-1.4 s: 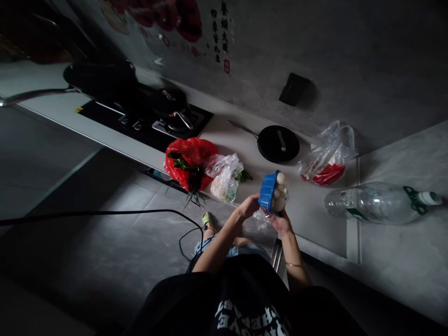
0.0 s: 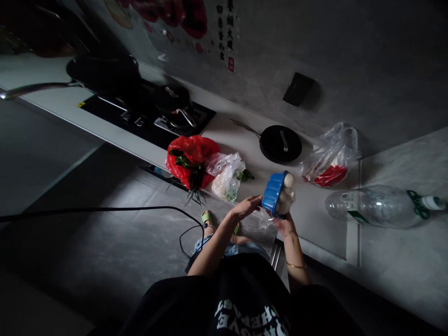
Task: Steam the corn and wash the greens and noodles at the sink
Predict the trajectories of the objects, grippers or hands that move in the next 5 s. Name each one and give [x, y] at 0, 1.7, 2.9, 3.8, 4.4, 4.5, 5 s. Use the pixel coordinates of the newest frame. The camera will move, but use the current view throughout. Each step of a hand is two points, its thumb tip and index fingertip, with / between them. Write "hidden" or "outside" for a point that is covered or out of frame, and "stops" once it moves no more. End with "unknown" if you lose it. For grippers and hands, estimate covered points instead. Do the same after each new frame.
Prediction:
blue tray of white mushrooms: [279, 193] [283, 178] [265, 189] stops
clear plastic wrap: [263, 218] [267, 200] [256, 202] [256, 207] stops
left hand: [262, 196]/[263, 201] [260, 194]/[260, 201] [249, 204]/[249, 205] [251, 207]/[252, 208] [252, 204]/[251, 209] [254, 205]/[251, 210] [248, 209]/[248, 210]
right hand: [281, 207]/[278, 203] [286, 193]/[282, 188] [270, 196]/[272, 199] [257, 214]/[257, 214] [256, 216]/[256, 219] stops

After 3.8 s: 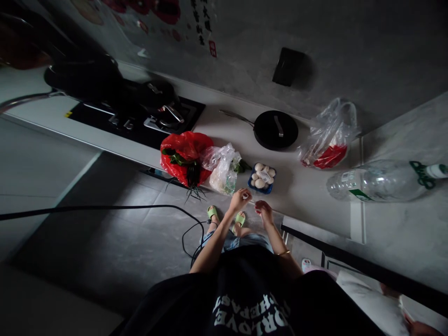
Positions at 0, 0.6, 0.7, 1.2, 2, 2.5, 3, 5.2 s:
left hand: [250, 197]/[251, 198] [251, 194]/[250, 200] [253, 195]/[250, 200] [248, 199]/[248, 201] [256, 197]/[256, 199] [265, 200]/[263, 190] [260, 193]/[263, 191] unknown
right hand: [256, 203]/[257, 203] [256, 206]/[256, 208] [257, 206]/[258, 209] [258, 207]/[260, 208] [270, 194]/[268, 194] [269, 194]/[268, 190] [265, 194]/[265, 190] unknown

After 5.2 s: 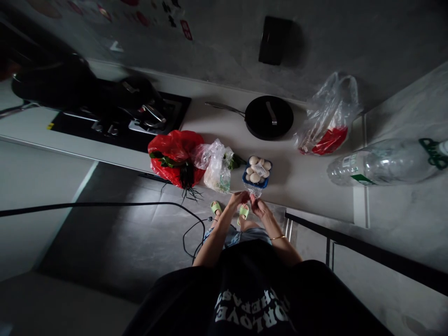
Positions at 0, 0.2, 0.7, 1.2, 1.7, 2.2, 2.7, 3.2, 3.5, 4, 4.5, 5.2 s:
clear plastic wrap: hidden [256, 192] [257, 194] [252, 196] [253, 195] [254, 195] [254, 195] [253, 195] [258, 194] [260, 190] [259, 183] [257, 179]

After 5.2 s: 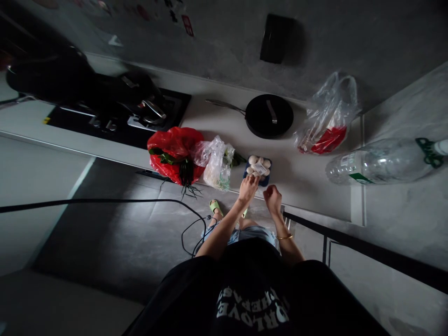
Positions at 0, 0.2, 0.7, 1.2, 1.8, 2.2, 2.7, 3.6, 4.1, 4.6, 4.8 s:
clear plastic wrap: [257, 177] [257, 180] [258, 181] [261, 182] [261, 179] [262, 178] [264, 175] [262, 174] [261, 171] stops
left hand: [255, 183]/[258, 180] [255, 185]/[258, 185] [260, 184]/[262, 185] [260, 183]/[263, 182] [261, 178]/[263, 178] [260, 178]/[263, 177] [261, 172]/[265, 172] [259, 182]/[269, 183] [261, 182]/[272, 180] stops
right hand: [266, 192]/[266, 191] [268, 191]/[268, 193] [263, 192]/[259, 192] [266, 189]/[264, 186] [261, 191]/[256, 186] [266, 183]/[262, 181] [262, 180]/[265, 180] [262, 188]/[263, 185] [262, 181]/[264, 171] stops

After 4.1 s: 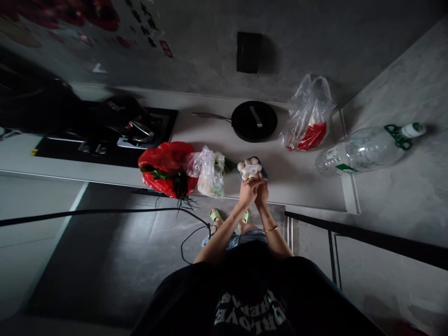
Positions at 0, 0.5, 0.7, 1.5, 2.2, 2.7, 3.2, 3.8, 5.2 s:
white mushroom: hidden hidden hidden hidden hidden [267, 183] [256, 175] [243, 167] [244, 168]
clear bag of noodles: [209, 173] [209, 173] [209, 173] [209, 173] [209, 173] [209, 173] [206, 171] [206, 176] [200, 173]
left hand: [254, 185]/[264, 182] [255, 182]/[264, 181] [255, 182]/[264, 181] [258, 178]/[264, 176] [260, 176]/[264, 174] [257, 172]/[262, 169] [222, 175]/[221, 163] [198, 179]/[186, 173] [174, 177]/[180, 172]
right hand: [255, 183]/[256, 174] [253, 182]/[256, 176] [256, 181]/[258, 177] [258, 182]/[262, 179] [256, 181]/[262, 176] [263, 181]/[266, 177] unknown

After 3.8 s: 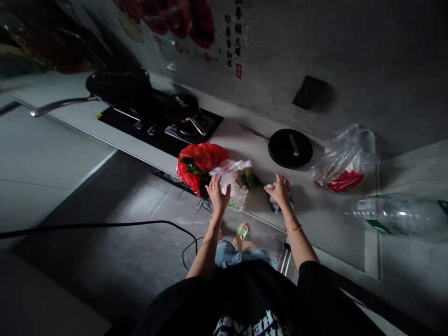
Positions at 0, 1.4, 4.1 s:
clear bag of noodles: [233, 184] [231, 181] [226, 176]
left hand: [229, 186]/[220, 177] [206, 176]/[212, 173] [206, 166]/[214, 162]
right hand: [264, 188]/[274, 175] [244, 198]/[242, 196] [207, 156]/[207, 159]

